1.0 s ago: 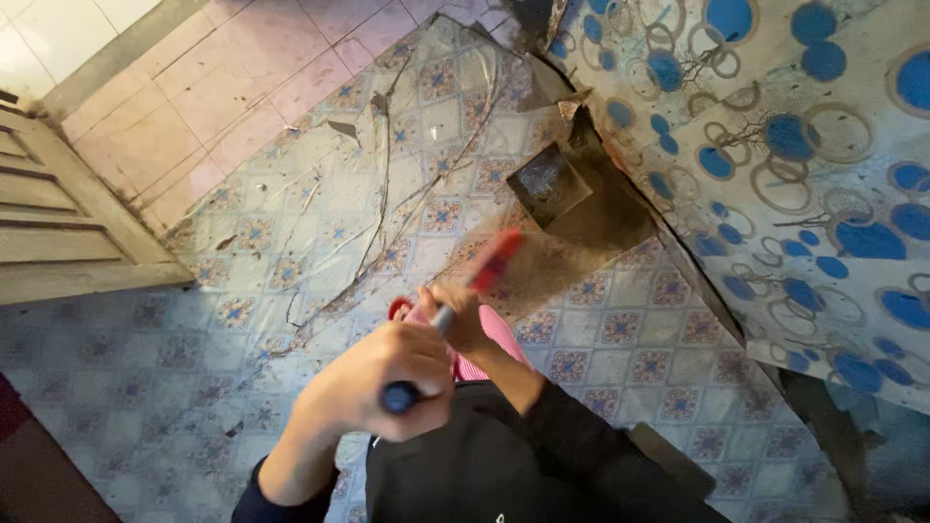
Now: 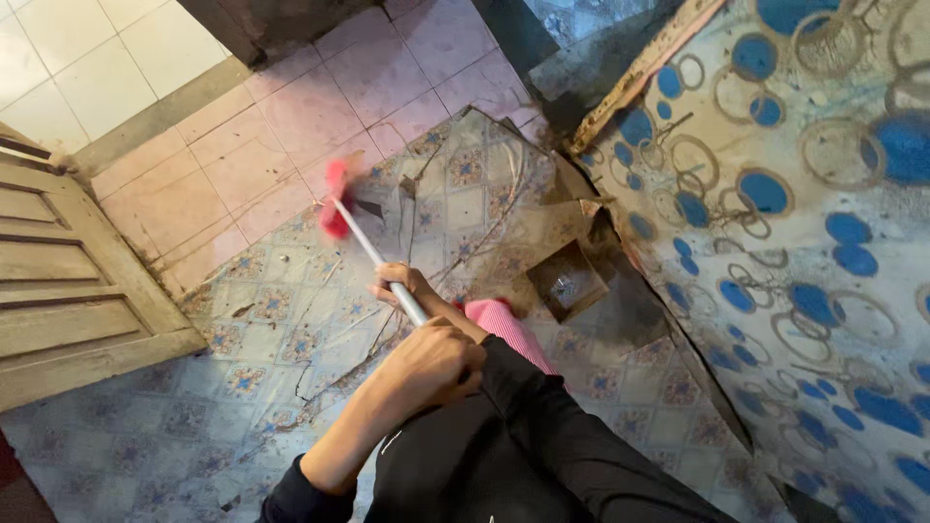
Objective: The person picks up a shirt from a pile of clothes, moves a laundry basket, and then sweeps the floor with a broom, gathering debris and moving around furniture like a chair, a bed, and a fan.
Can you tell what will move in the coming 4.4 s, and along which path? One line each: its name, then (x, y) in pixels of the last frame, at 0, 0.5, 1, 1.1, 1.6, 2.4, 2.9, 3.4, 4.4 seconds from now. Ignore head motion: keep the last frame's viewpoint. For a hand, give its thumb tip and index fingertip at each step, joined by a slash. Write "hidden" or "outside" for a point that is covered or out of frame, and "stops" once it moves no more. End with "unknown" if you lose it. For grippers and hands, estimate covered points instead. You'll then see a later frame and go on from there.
red broom with gray handle: (375, 259) (501, 142) (427, 8) (471, 21) outside outside outside outside outside
left hand: (477, 376)/(461, 371) (438, 190)/(413, 190) (482, 92)/(449, 78) (465, 40)/(428, 40) (506, 26)/(488, 20) outside outside outside outside
right hand: (377, 276)/(389, 285) (456, 207)/(462, 204) (405, 101)/(423, 107) (435, 99)/(456, 102) (393, 79)/(410, 80) outside outside outside outside

